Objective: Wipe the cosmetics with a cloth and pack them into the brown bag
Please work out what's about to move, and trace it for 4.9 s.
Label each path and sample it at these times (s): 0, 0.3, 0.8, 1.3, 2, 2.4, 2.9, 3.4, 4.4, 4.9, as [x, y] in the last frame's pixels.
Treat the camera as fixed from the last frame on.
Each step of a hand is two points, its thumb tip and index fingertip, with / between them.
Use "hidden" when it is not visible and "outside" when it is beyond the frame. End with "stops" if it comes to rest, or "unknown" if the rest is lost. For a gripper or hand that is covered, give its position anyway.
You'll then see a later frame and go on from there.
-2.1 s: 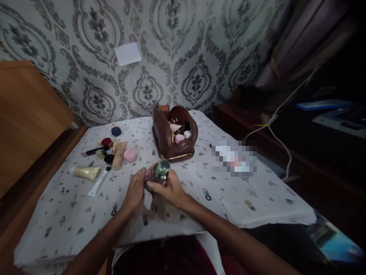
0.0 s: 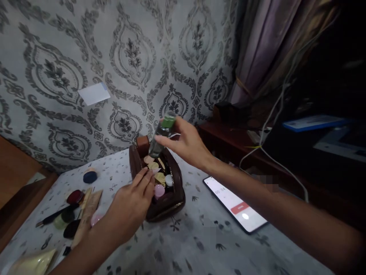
dark bottle with green cap: [161, 136] [146, 145] [140, 149] [141, 150] stops
pale pink tube: [154, 170] [154, 173] [153, 173] [153, 173] [148, 168] [148, 167] [149, 168] [150, 166] stops
left hand: [142, 193]/[156, 178] [140, 197]/[159, 180] [143, 199]/[160, 183] [144, 193]/[156, 180] [145, 182]/[148, 177] [145, 183]/[147, 177] [128, 176]/[130, 167] [93, 201]/[95, 199] [74, 220]/[77, 215] [50, 208]/[56, 205]
right hand: [155, 137]/[160, 127] [144, 149]/[142, 139] [143, 155]/[137, 150] [145, 156]/[140, 151] [150, 161]/[148, 164] [151, 161]/[150, 163] [151, 159]/[151, 161] [151, 162]/[147, 160] [122, 253]/[119, 262] outside

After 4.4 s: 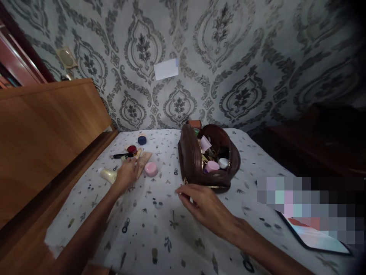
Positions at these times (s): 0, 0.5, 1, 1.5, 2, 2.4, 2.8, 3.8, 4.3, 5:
white wiping cloth: hidden hidden hidden hidden [146, 196] [171, 193] [143, 198] [144, 207] [159, 191] [161, 210]
slim black tube: [120, 156] [120, 156] [123, 155] [120, 148] [158, 197] [158, 197] [158, 196] [160, 199] [166, 208] [176, 190]
left hand: [138, 162]/[138, 161] [122, 150]/[124, 150] [122, 158]/[121, 155] [116, 159]/[118, 155] [149, 197]/[155, 189] [172, 192]/[173, 186] [151, 202]/[148, 196] [152, 213]/[151, 204] [163, 195]/[165, 187] [171, 192]/[176, 190]
right hand: [181, 193]/[175, 197] [171, 207]/[166, 213] [167, 208]/[163, 213] [160, 201]/[159, 200] [162, 197]/[164, 206] [165, 198]/[166, 209] [166, 195]/[165, 199] [170, 192]/[173, 193] [164, 201]/[165, 206] [170, 198]/[170, 192]

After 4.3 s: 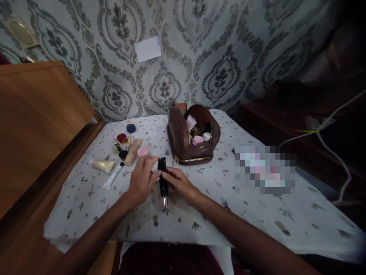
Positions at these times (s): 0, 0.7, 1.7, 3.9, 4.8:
white wiping cloth: [154, 167] [159, 182] [166, 177] hidden hidden
slim black tube: [163, 180] [170, 164] [194, 148] hidden hidden
left hand: [159, 169]/[160, 163] [165, 165]/[170, 165] [176, 162]/[176, 174] [170, 171]/[170, 169] [102, 154]/[104, 155]
right hand: [160, 174]/[161, 180] [165, 170]/[165, 167] [208, 134]/[203, 125] [195, 106]/[188, 106] [176, 157]/[173, 157]

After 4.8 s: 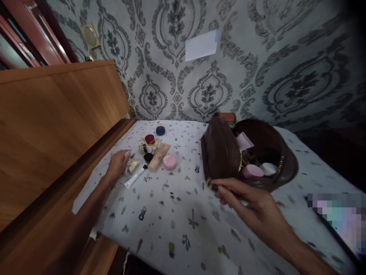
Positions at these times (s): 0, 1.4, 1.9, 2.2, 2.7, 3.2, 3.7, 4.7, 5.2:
white wiping cloth: hidden [185, 204] [188, 202] [196, 197] [182, 185] [184, 185] [193, 188] [189, 236] [200, 208]
cream tube with white cap: [132, 166] [189, 183] [179, 205] [184, 200] [189, 192] [191, 193] [192, 205] [194, 196] [199, 191]
left hand: [130, 152]/[131, 153] [193, 179]/[191, 177] [212, 173]/[208, 170] [207, 170]/[209, 164] [185, 161]/[186, 156] [189, 186]/[184, 170] [198, 189]/[193, 167] [196, 198]/[198, 202] [200, 214]/[196, 185]
right hand: [220, 188]/[212, 184] [201, 195]/[189, 181] [193, 198]/[183, 189] [194, 194]/[185, 188] [202, 193]/[192, 183] [202, 193]/[191, 180] [199, 188]/[187, 187] [207, 194]/[195, 183] [210, 183]/[194, 179]

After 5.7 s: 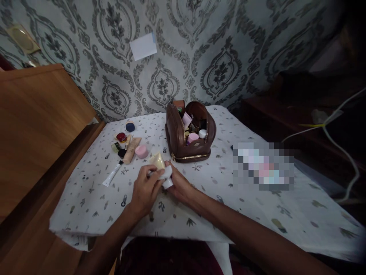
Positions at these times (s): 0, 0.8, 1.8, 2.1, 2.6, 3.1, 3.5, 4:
white wiping cloth: [164, 174] [143, 162] [145, 164] [161, 178] [162, 189] [170, 177] [177, 148] [168, 130]
cream tube with white cap: [161, 168] [162, 170] [161, 172] [162, 164] [167, 159] [182, 147] [220, 109] [199, 88]
left hand: [160, 176]/[164, 169] [145, 163]/[146, 156] [147, 164]/[148, 156] [158, 179]/[161, 170] [158, 172]/[161, 172] [170, 157]/[169, 158] [181, 130]/[175, 132] [181, 108]/[182, 104]
right hand: [163, 160]/[160, 164] [162, 161]/[160, 161] [159, 164]/[157, 164] [163, 160]/[160, 161] [167, 159]/[168, 151] [182, 151]/[182, 139] [225, 107]/[225, 104] [203, 87]/[202, 77]

